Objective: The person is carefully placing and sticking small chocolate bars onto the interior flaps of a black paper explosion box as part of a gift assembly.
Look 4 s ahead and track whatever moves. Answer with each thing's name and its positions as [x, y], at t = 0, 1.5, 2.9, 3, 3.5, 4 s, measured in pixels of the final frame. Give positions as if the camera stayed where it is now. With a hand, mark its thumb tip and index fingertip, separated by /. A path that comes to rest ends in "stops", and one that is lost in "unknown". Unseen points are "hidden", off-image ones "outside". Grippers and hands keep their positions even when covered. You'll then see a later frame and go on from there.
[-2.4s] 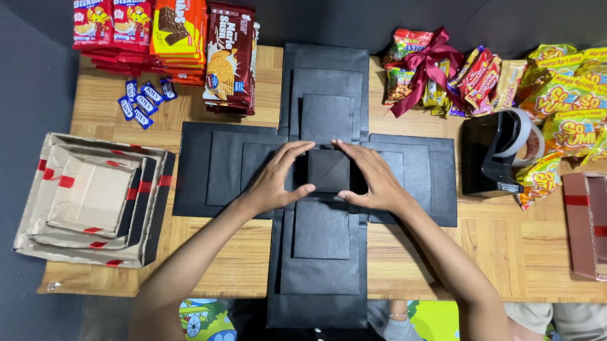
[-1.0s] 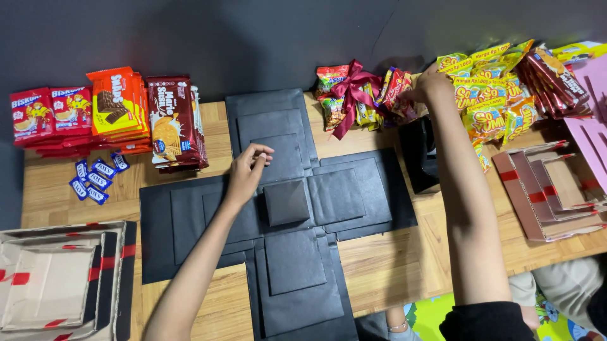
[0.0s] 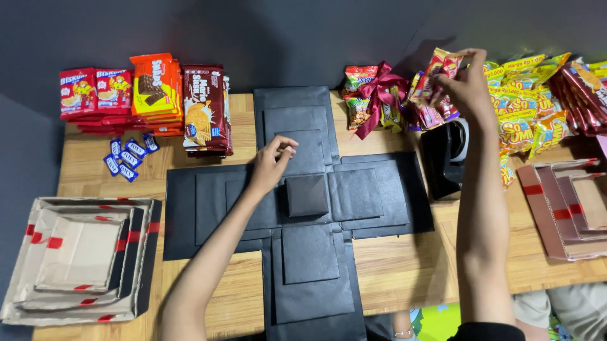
red and gold chocolate bar: [430, 76] [283, 143] [290, 158] stops
red and gold chocolate bar: [448, 74] [319, 149] [306, 156] stops
left hand: [290, 150]/[295, 146] [270, 137]/[275, 136] [296, 175]/[294, 144] [296, 172]/[294, 146] [287, 172]/[289, 145] [296, 179]/[295, 140]
right hand: [439, 79]/[460, 56] [326, 142]/[335, 126] [306, 172]/[298, 145] [308, 169]/[298, 146] [315, 165]/[303, 145] [312, 176]/[303, 141]

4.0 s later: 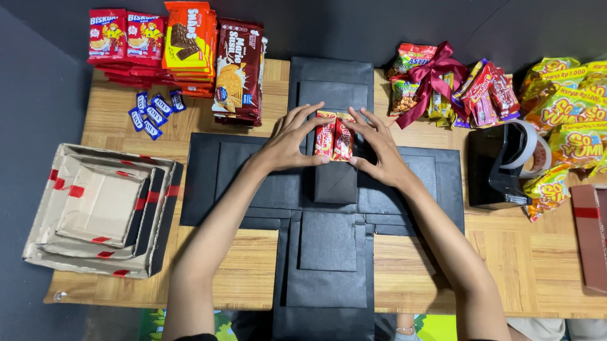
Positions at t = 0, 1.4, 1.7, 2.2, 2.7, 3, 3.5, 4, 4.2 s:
left hand: [329, 162]/[332, 120] [322, 151]/[326, 120] [315, 136]/[320, 114] [317, 141]/[321, 120] [319, 144]/[320, 120] [319, 144]/[321, 122] [319, 144]/[323, 119] [317, 140]/[321, 116] [316, 139]/[320, 117]
right hand: [347, 162]/[342, 122] [345, 143]/[342, 123] [355, 136]/[347, 117] [347, 143]/[341, 123] [345, 144]/[339, 123] [345, 145]/[340, 123] [347, 142]/[343, 119] stops

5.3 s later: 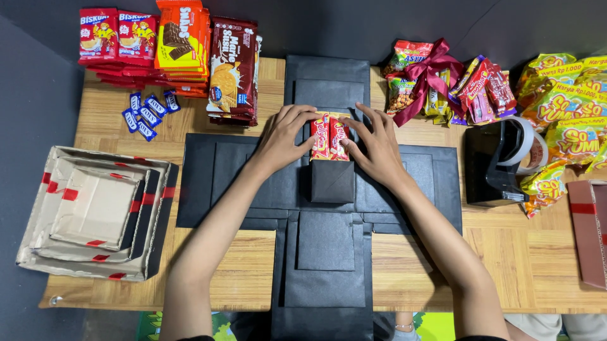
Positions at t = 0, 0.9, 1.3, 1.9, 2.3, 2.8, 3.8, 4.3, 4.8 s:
strip of clear tape: hidden hidden hidden hidden hidden hidden hidden [523, 205] [510, 219]
left hand: [314, 139]/[318, 119] [314, 139]/[318, 116] [316, 140]/[318, 117] [314, 134]/[317, 107] [303, 139]/[316, 140] [442, 259]/[446, 253] [489, 233]/[489, 235] stops
right hand: [343, 139]/[341, 118] [343, 140]/[340, 118] [343, 139]/[340, 118] [359, 132]/[347, 117] [389, 133]/[372, 133] [540, 179]/[535, 174] [535, 186]/[531, 194] [530, 207]/[520, 216] [520, 219]/[516, 230]

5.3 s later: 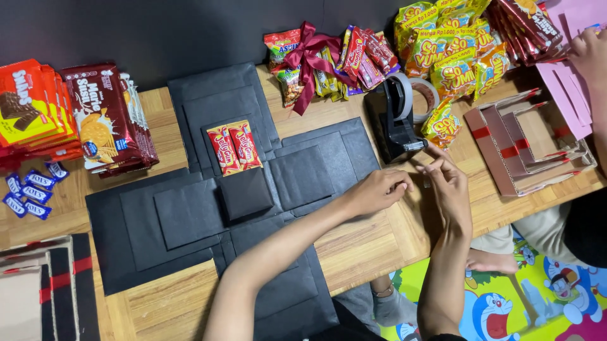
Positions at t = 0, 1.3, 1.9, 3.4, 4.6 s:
strip of clear tape: [417, 170] [211, 129] [222, 136] [224, 144] [222, 144]
left hand: [405, 185]/[406, 188] [192, 131]/[190, 131] [204, 140]/[204, 136] [207, 155]/[204, 141] [194, 150]/[190, 142]
right hand: [427, 169]/[426, 180] [230, 124]/[230, 120] [239, 134]/[242, 136] [246, 147]/[251, 143] [247, 143]/[255, 143]

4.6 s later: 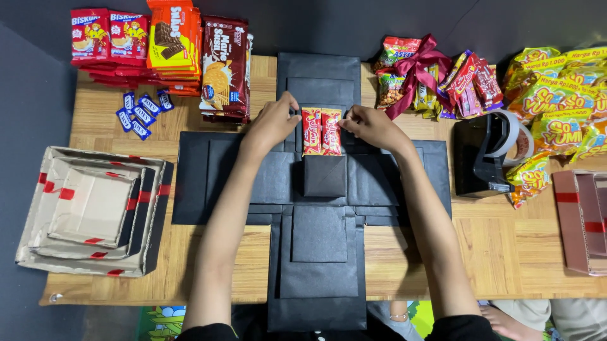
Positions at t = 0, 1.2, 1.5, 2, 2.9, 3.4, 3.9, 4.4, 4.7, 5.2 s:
dark red chocolate bar: [488, 86] [488, 86] [488, 86] [488, 86] [488, 86] [488, 86] [488, 86] [485, 80] [503, 65] [484, 67]
left hand: [296, 118]/[294, 110] [309, 131]/[306, 115] [304, 128]/[307, 116] [310, 130]/[306, 116] [305, 126]/[308, 108] stops
right hand: [345, 126]/[350, 129] [339, 127]/[349, 128] [342, 125]/[351, 122] [330, 127]/[349, 123] [341, 137]/[338, 108] [340, 138]/[340, 105] [453, 62]/[451, 59] [487, 92]/[500, 83] [496, 60]/[518, 75] [498, 72]/[497, 65]

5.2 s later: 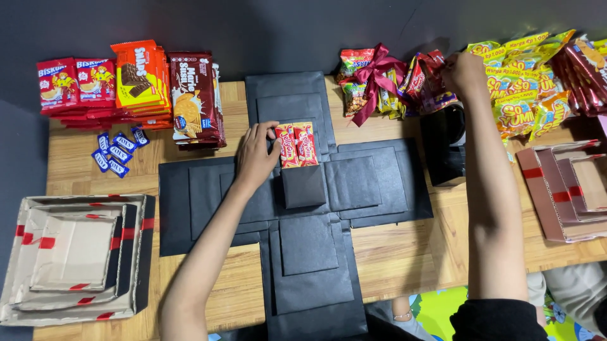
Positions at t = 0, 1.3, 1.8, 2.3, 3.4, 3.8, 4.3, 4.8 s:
dark red chocolate bar: [434, 68] [430, 62] [430, 60] [433, 58] [342, 181] stops
right hand: [447, 71]/[445, 65] [427, 72]/[440, 66] [434, 72]/[438, 64] [434, 72]/[440, 64] [344, 198]/[341, 168] [333, 212]/[327, 181] [338, 205]/[331, 176] [337, 208]/[327, 183]

